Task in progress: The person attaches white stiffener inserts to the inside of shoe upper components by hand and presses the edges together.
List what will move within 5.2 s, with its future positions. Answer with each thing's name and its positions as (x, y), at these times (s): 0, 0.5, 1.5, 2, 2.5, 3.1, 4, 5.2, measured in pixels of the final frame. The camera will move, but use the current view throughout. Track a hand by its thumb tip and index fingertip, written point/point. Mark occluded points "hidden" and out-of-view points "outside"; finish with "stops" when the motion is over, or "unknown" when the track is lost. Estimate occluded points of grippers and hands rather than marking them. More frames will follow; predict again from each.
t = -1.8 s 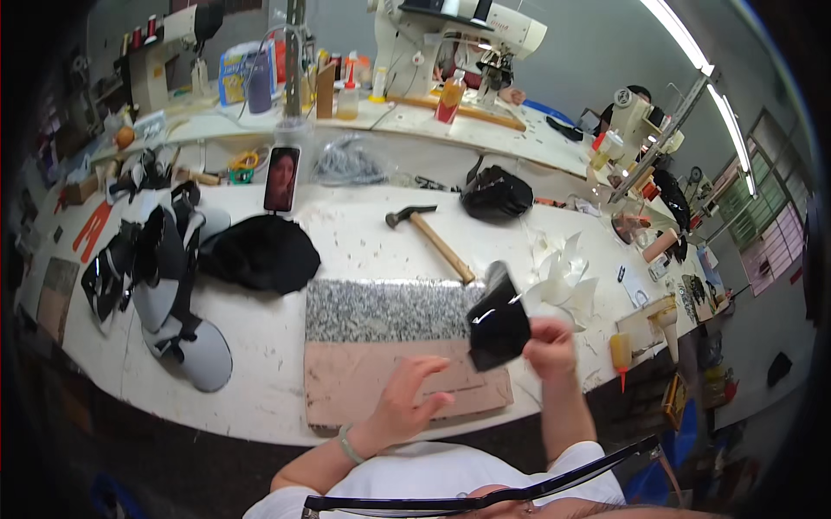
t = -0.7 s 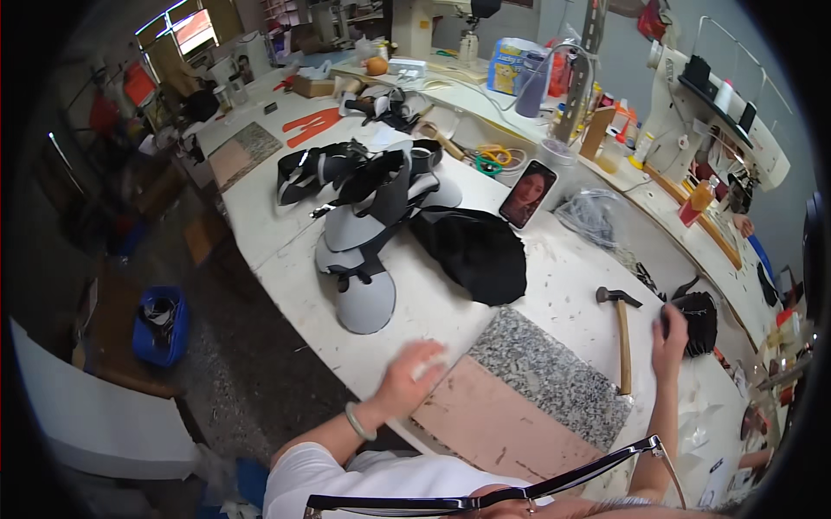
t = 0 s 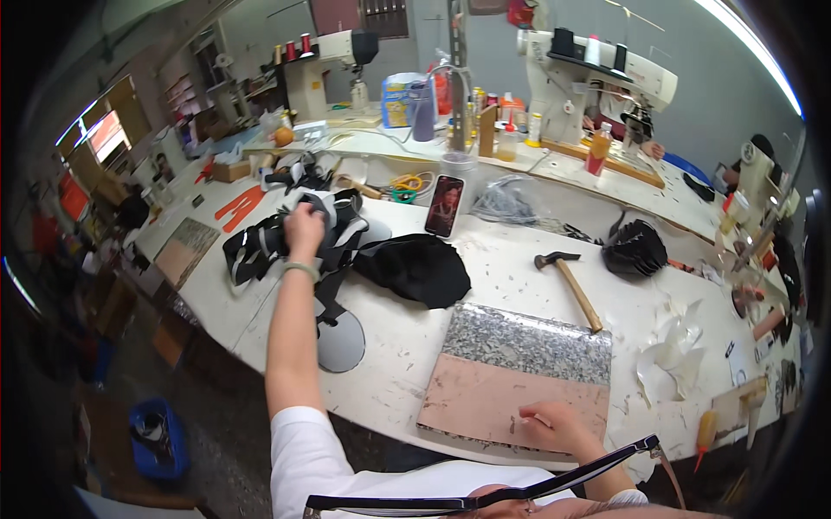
black shoe upper with grey inside: (312, 221) (490, 331) (513, 385) (505, 404) (496, 411) (491, 413) (499, 420) (530, 391)
left hand: (319, 212)/(310, 209) (473, 389)/(490, 392) (497, 419)/(502, 411) (499, 415)/(504, 415) (485, 435)/(490, 433) (486, 447)/(486, 443) (484, 439)/(482, 438) (511, 462)/(525, 461)
right hand: (528, 423)/(526, 413) (518, 412)/(527, 384) (521, 420)/(521, 408) (529, 429)/(518, 417) (516, 435)/(509, 431) (505, 451)/(504, 448) (511, 445)/(512, 436) (551, 477)/(564, 470)

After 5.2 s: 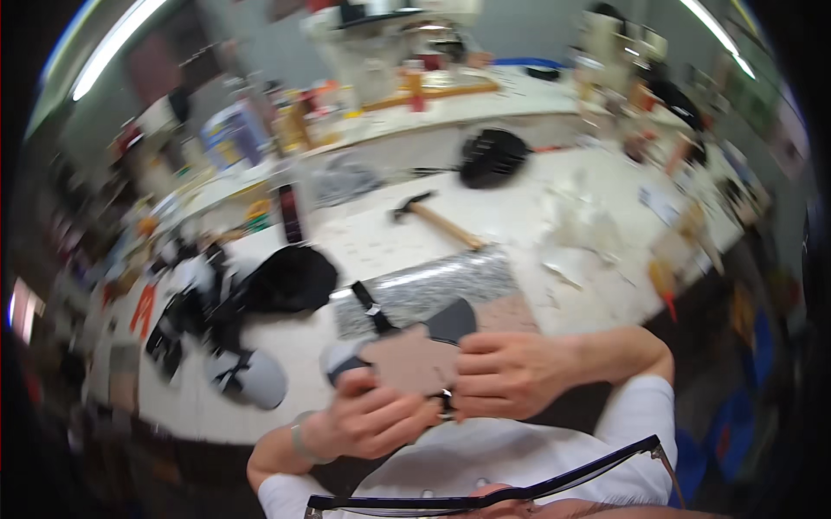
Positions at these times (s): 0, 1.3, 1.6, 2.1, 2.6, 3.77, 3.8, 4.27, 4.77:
black shoe upper with grey inside: (403, 340) (444, 325) (432, 332) (432, 332) (437, 325) (437, 315) (438, 314) (435, 325) (421, 319)
long white heel stiffener: hidden (572, 326) (588, 325) (673, 336) (558, 334) (486, 343) (486, 343) (472, 376) (458, 373)
left hand: (418, 415)/(428, 409) (456, 351)/(458, 332) (567, 367)/(583, 345) (569, 359)/(572, 332) (469, 353)/(455, 351) (456, 343)/(465, 339) (456, 344)/(464, 340) (457, 385)/(460, 370) (443, 377)/(446, 364)
right hand: (468, 414)/(477, 401) (577, 346)/(579, 335) (591, 331)/(588, 331) (692, 344)/(689, 337) (572, 331)/(574, 315) (497, 341)/(492, 328) (496, 342)/(492, 329) (481, 357)/(483, 343) (455, 344)/(461, 313)

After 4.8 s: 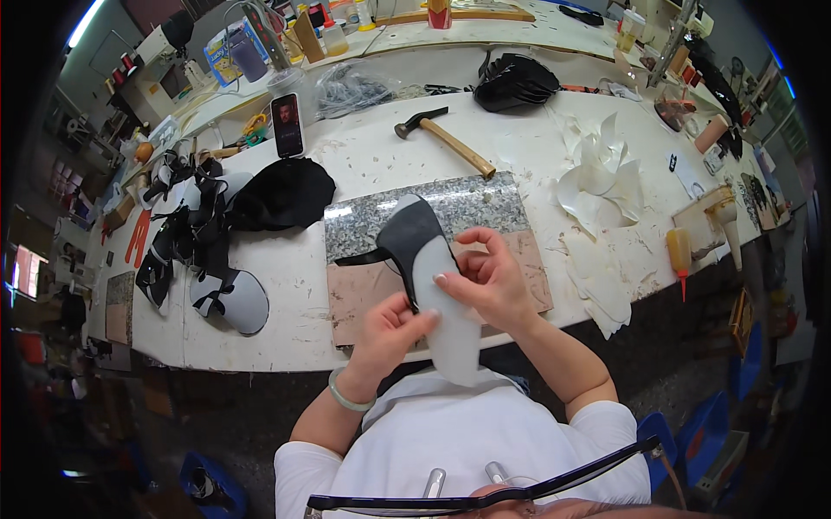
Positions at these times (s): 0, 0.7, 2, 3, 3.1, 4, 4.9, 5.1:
black shoe upper with grey inside: (413, 244) (383, 205) (341, 231) (343, 244) (342, 246) (359, 248) (404, 222) (408, 215)
long white heel stiffener: (448, 311) (424, 237) (386, 263) (376, 267) (373, 268) (388, 268) hidden hidden
left hand: (430, 313)/(436, 298) (413, 243)/(414, 244) (382, 271)/(390, 269) (383, 279)/(387, 262) (383, 279)/(382, 265) (383, 270)/(383, 256) (391, 245)/(379, 204) (387, 246)/(389, 205)
right hand: (447, 277)/(458, 241) (439, 263)/(461, 266) (408, 279)/(423, 284) (408, 287)/(419, 282) (406, 290)/(417, 283) (405, 274)/(406, 264) (451, 238)/(430, 189) (458, 239)/(450, 194)

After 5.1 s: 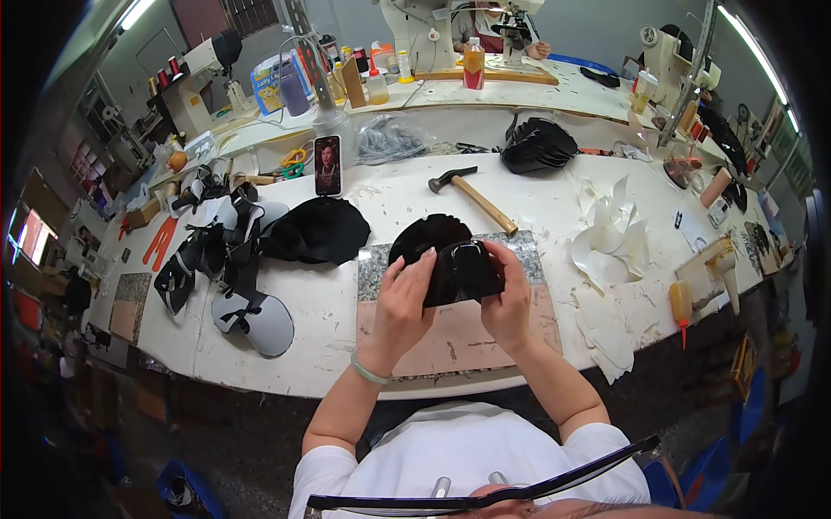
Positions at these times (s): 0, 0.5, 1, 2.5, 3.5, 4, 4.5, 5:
black shoe upper with grey inside: (445, 262) (458, 267) (462, 301) (434, 307) stops
thin white toe stiffener: hidden hidden hidden (588, 240) (492, 326) (463, 335) stops
left hand: (422, 288)/(431, 251) (443, 299)/(428, 255) (416, 304)/(410, 259) (573, 253)/(581, 237) (470, 324)/(471, 307) (440, 345)/(443, 335) stops
right hand: (485, 287)/(484, 246) (495, 280)/(501, 239) (493, 303)/(488, 267) (600, 250)/(600, 244) (515, 321)/(508, 309) (479, 327)/(476, 306) (473, 328)/(476, 307) (472, 330)/(477, 308)

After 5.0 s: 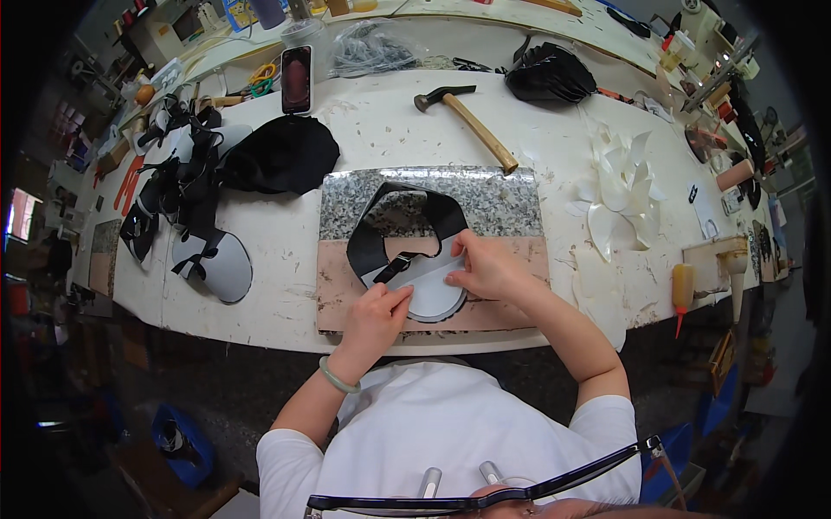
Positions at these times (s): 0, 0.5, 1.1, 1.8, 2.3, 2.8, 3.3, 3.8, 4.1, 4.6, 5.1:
black shoe upper with grey inside: (406, 250) (409, 245) (411, 259) (382, 277) (380, 295) (370, 296) (338, 259) (346, 256) (346, 256) (346, 256) (334, 259)
thin white toe stiffener: (434, 288) (428, 283) (429, 293) (420, 300) (420, 315) (411, 309) (375, 263) stops
black fabric lining with strap: hidden hidden (278, 154) (279, 156) (356, 168) (369, 137) (475, 101) (494, 66) (588, 92) (674, 165) (546, 185)
black fabric lining piece: hidden hidden hidden hidden hidden hidden hidden (465, 122) (475, 157) (381, 125) (370, 127)
left hand: (408, 301)/(410, 289) (392, 293)/(394, 283) (371, 217)/(376, 192) (307, 253)/(320, 242) (311, 282)/(333, 280) (300, 292)/(323, 287) (278, 261)/(293, 252) (330, 182)/(316, 147) (456, 141)/(460, 142) (336, 99)/(334, 110) (298, 240)/(298, 231)
right hand: (451, 281)/(459, 256) (439, 324)/(425, 309) (468, 233)/(458, 227) (338, 137)/(339, 129) (375, 157)/(384, 140) (370, 82)/(354, 63) (507, 51)/(507, 36) outside (694, 44)/(672, 7) (747, 139)/(738, 100) (621, 134)/(619, 111)

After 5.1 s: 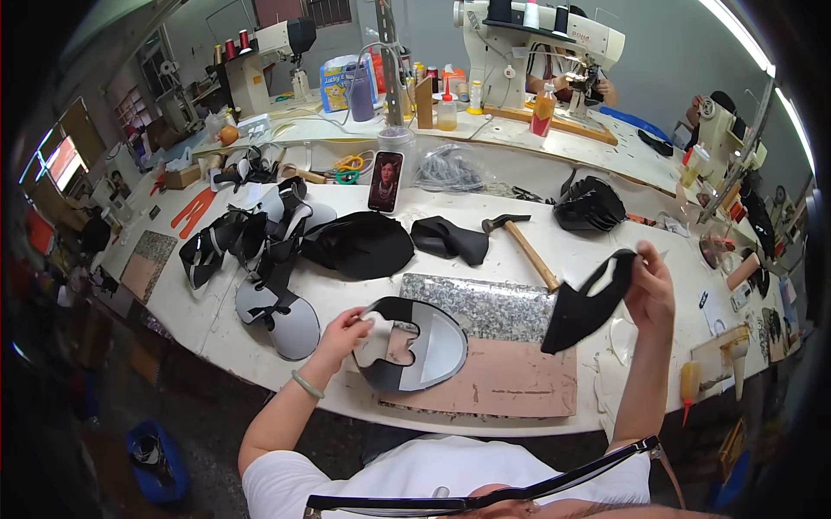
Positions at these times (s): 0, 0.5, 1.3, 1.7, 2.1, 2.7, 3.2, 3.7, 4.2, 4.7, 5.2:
black shoe upper with grey inside: (409, 344) (467, 309) (484, 332) (482, 333) (480, 337) (481, 331) (481, 341) (484, 342) (503, 340) (501, 342) (495, 345)
black fabric lining with strap: (591, 301) (474, 348) (475, 373) (478, 376) (466, 377) (470, 369) (456, 347) (454, 339) (474, 331) (468, 332) (465, 334)
left hand: (373, 322)/(370, 315) (448, 333)/(451, 312) (464, 364)/(470, 352) (473, 374)/(476, 365) (465, 367)/(467, 360) (474, 382)/(477, 354) (453, 358)/(458, 351) (477, 357)/(479, 351) (492, 341)/(504, 349) (491, 345)/(500, 359) (497, 387)/(499, 363)
right hand: (639, 263)/(639, 246) (489, 334)/(482, 327) (500, 369)/(506, 366) (500, 376)/(493, 361) (489, 381)/(485, 367) (505, 370)/(498, 357) (513, 387)/(503, 373) (526, 380)/(507, 364) (529, 376)/(529, 350) (524, 372)/(526, 345) (517, 381)/(521, 356)

